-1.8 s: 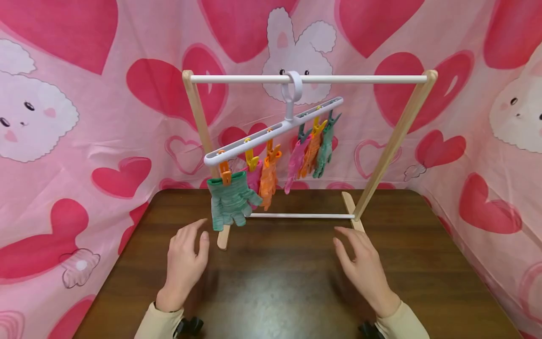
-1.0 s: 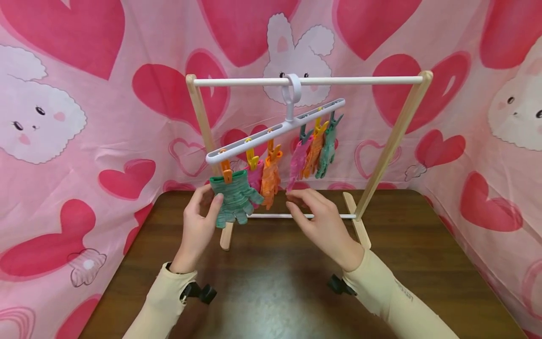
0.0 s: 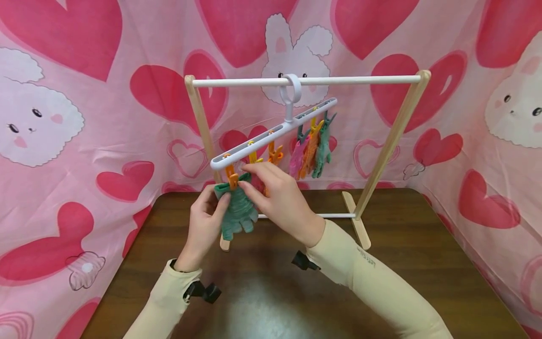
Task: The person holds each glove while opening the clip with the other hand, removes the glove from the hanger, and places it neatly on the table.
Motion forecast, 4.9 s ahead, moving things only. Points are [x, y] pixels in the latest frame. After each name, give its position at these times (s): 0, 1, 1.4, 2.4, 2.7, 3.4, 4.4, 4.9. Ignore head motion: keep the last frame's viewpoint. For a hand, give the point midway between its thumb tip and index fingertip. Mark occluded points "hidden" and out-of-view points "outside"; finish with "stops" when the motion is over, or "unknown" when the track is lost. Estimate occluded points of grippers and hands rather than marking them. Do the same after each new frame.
green knit glove: [238, 209] [246, 219] [247, 220] [243, 229] [236, 230] [223, 240] [204, 234] [197, 228]
left hand: [228, 193] [237, 199] [240, 203] [236, 217] [230, 220] [215, 229] [198, 228] [192, 224]
right hand: [240, 181] [236, 177] [238, 177] [239, 178] [241, 177] [259, 186] [303, 219] [316, 226]

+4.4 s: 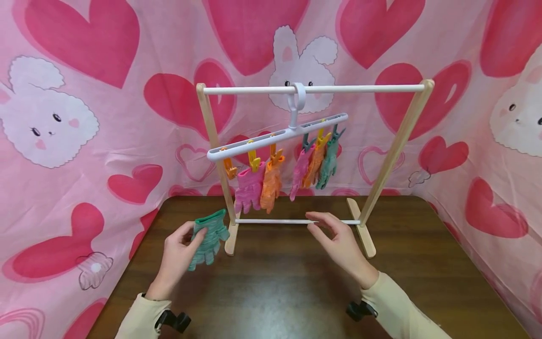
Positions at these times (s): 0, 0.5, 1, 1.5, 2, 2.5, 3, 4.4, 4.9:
green knit glove: [210, 236] [205, 231] [203, 220] [203, 211] [219, 224] [198, 230] [195, 230] [186, 236] [186, 236]
left hand: [204, 230] [198, 226] [197, 218] [196, 214] [210, 230] [214, 242] [211, 240] [219, 230] [227, 210]
right hand: [308, 223] [321, 231] [324, 237] [326, 241] [326, 244] [326, 247] [325, 249] [323, 246] [321, 238]

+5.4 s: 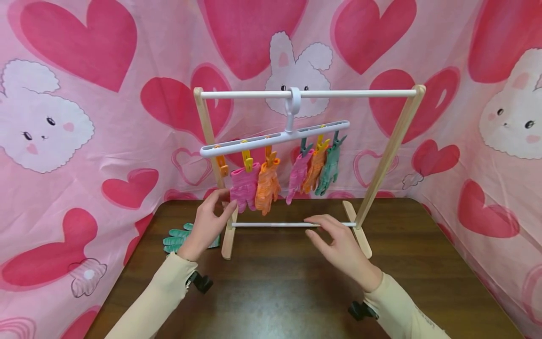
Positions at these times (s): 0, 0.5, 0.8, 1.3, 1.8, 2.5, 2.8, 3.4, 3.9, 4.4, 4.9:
pink knit glove: [244, 188] [244, 187] [245, 187] [246, 190] [248, 196] [250, 205] [252, 206] [253, 205] [252, 207] [250, 212] [248, 214]
left hand: [233, 198] [241, 186] [243, 184] [243, 185] [243, 188] [243, 191] [245, 192] [247, 196] [248, 197] [246, 205] [244, 208]
right hand: [306, 230] [298, 215] [289, 206] [270, 185] [256, 170] stops

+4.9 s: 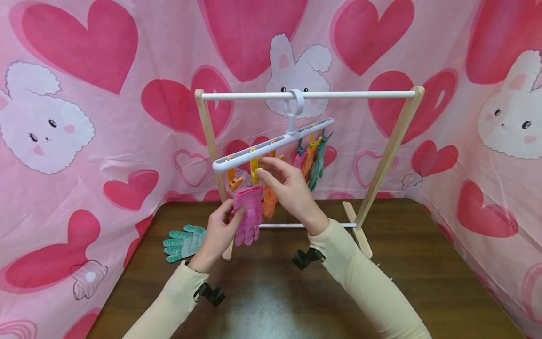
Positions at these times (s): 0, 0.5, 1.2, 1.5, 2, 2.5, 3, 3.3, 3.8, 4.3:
pink knit glove: [248, 215] [243, 217] [237, 223] [243, 217] [253, 219] [271, 235] [268, 241] [268, 242] [270, 243] [268, 248]
left hand: [245, 209] [240, 213] [236, 221] [239, 224] [250, 226] [262, 243] [269, 253] stops
right hand: [256, 167] [263, 166] [302, 188] [312, 203] [322, 218] [326, 226] [329, 234] [329, 236] [332, 240] [329, 242]

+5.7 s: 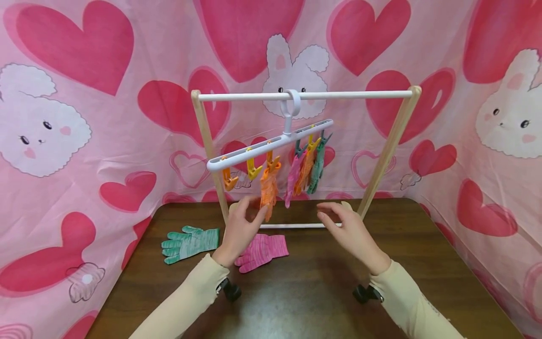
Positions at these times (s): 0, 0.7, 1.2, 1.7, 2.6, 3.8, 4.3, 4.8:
orange knit glove: [268, 190] [269, 191] [273, 194] [274, 195] [274, 200] [267, 213] [268, 217] [287, 217]
left hand: [266, 204] [271, 191] [271, 189] [270, 191] [269, 196] [261, 209] [264, 216] [281, 223]
right hand: [319, 212] [295, 175] [277, 158] [273, 157] [271, 156] [279, 158] [307, 180] [335, 207]

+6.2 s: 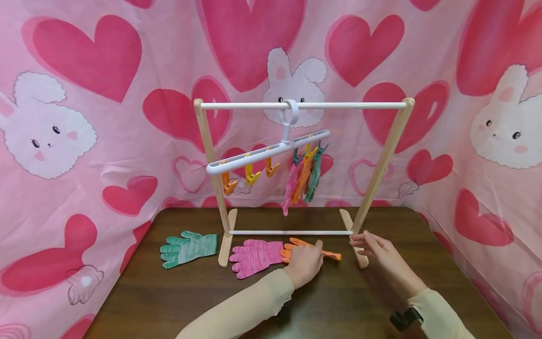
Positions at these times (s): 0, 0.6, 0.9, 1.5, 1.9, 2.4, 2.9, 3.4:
left hand: [322, 256] [323, 268] [324, 269] [323, 261] [312, 247] [295, 222] [287, 194] [293, 183]
right hand: [361, 238] [363, 240] [361, 239] [355, 235] [346, 229] [341, 216] [334, 196] [320, 179]

